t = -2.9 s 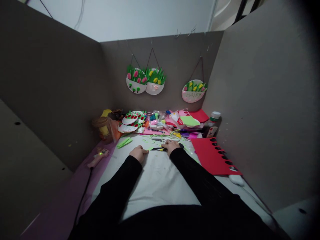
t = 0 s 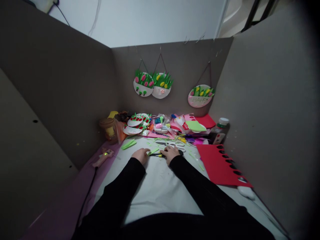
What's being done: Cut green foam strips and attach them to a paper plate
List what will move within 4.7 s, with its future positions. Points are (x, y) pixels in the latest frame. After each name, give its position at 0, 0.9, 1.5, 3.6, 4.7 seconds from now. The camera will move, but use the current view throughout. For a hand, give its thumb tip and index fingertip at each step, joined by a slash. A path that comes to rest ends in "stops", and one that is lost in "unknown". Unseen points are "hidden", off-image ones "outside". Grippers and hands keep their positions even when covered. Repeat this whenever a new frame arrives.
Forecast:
black and yellow utility knife: (162, 155) (156, 162) (177, 144) (186, 150) (186, 150)
white-handled scissors: (169, 145) (169, 145) (169, 145) (166, 132) (160, 152)
light green foam strip: (154, 151) (153, 148) (153, 146) (154, 144) (138, 140)
right hand: (167, 158)/(160, 153) (163, 161)/(156, 155) (180, 149)/(178, 143) (169, 141)/(168, 142) (160, 161)/(162, 160)

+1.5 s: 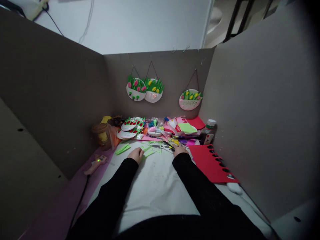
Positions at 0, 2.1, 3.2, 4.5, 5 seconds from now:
black and yellow utility knife: (171, 147) (178, 153) stops
white-handled scissors: (164, 147) (159, 135) (155, 155) (152, 158) hidden
light green foam strip: (147, 150) (148, 148) (132, 144) stops
left hand: (143, 152)/(142, 154) (153, 151)/(152, 151) (139, 144)/(137, 147) stops
right hand: (173, 152)/(172, 145) (162, 144)/(161, 145) (154, 165)/(157, 163) (156, 169)/(157, 166) unknown

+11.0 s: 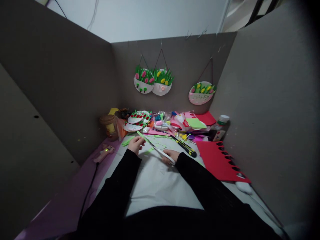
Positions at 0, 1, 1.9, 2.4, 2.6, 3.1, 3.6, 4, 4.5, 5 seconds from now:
white-handled scissors: (158, 150) (158, 151) (158, 151) (158, 151) (159, 151) (159, 152) (159, 152) (158, 152) (166, 145) (168, 144)
light green foam strip: (142, 137) (144, 139) (147, 144) (148, 145) (148, 145) (146, 145) (146, 145) (148, 147) (153, 149) (157, 149)
left hand: (145, 139)/(144, 141) (144, 138)/(143, 141) (146, 141)/(144, 144) (145, 140)/(144, 142) (145, 140)/(144, 143) (145, 141)/(144, 144) (145, 142)/(144, 144) (146, 143)/(144, 145) (151, 142)/(148, 144) (158, 144)/(156, 145)
right hand: (162, 161)/(164, 159) (162, 161)/(164, 159) (164, 163)/(164, 159) (163, 163)/(164, 159) (164, 163)/(164, 159) (164, 163)/(164, 159) (165, 164)/(164, 159) (165, 163)/(164, 159) (169, 149)/(171, 147) (157, 152)/(157, 155)

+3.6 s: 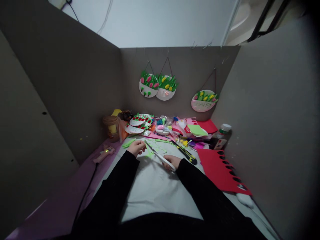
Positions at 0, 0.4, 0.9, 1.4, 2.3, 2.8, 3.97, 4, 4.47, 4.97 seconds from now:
white-handled scissors: (159, 156) (159, 156) (167, 149) (170, 148) stops
light green foam strip: (147, 148) (149, 150) (154, 153) (158, 153) (157, 153) (154, 156) (154, 151) (155, 151) (150, 142) (147, 141)
left hand: (146, 145)/(145, 147) (147, 146)/(145, 148) (153, 145)/(150, 147) (159, 148)/(157, 149) (157, 149)/(155, 152) (156, 156)/(156, 157) (154, 155)/(151, 149) (154, 155)/(151, 149) (151, 141)/(149, 143) (149, 140)/(146, 143)
right hand: (165, 168)/(164, 164) (165, 168)/(164, 164) (169, 153)/(172, 152) (157, 156)/(157, 159) (159, 156)/(157, 160) (159, 159)/(160, 163) (161, 161)/(158, 158) (161, 161)/(158, 158) (159, 158)/(157, 152) (158, 160)/(155, 156)

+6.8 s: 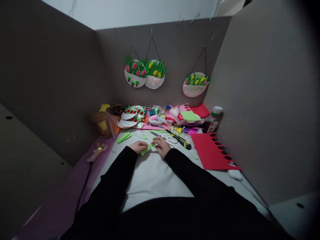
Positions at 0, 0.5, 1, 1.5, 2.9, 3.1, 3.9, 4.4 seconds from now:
light green foam strip: (148, 149) (150, 143) (152, 144) (155, 141) (155, 141) stops
left hand: (148, 149)/(149, 150) (151, 146)/(151, 141) (152, 146)/(153, 143) (154, 146)/(155, 144) (154, 144)/(155, 145) stops
right hand: (157, 147)/(152, 144) (157, 144)/(153, 144) (156, 144)/(153, 143) (156, 142)/(156, 141) (156, 139)/(160, 140) (156, 139)/(160, 139) (160, 135)/(163, 139) (159, 138)/(161, 141)

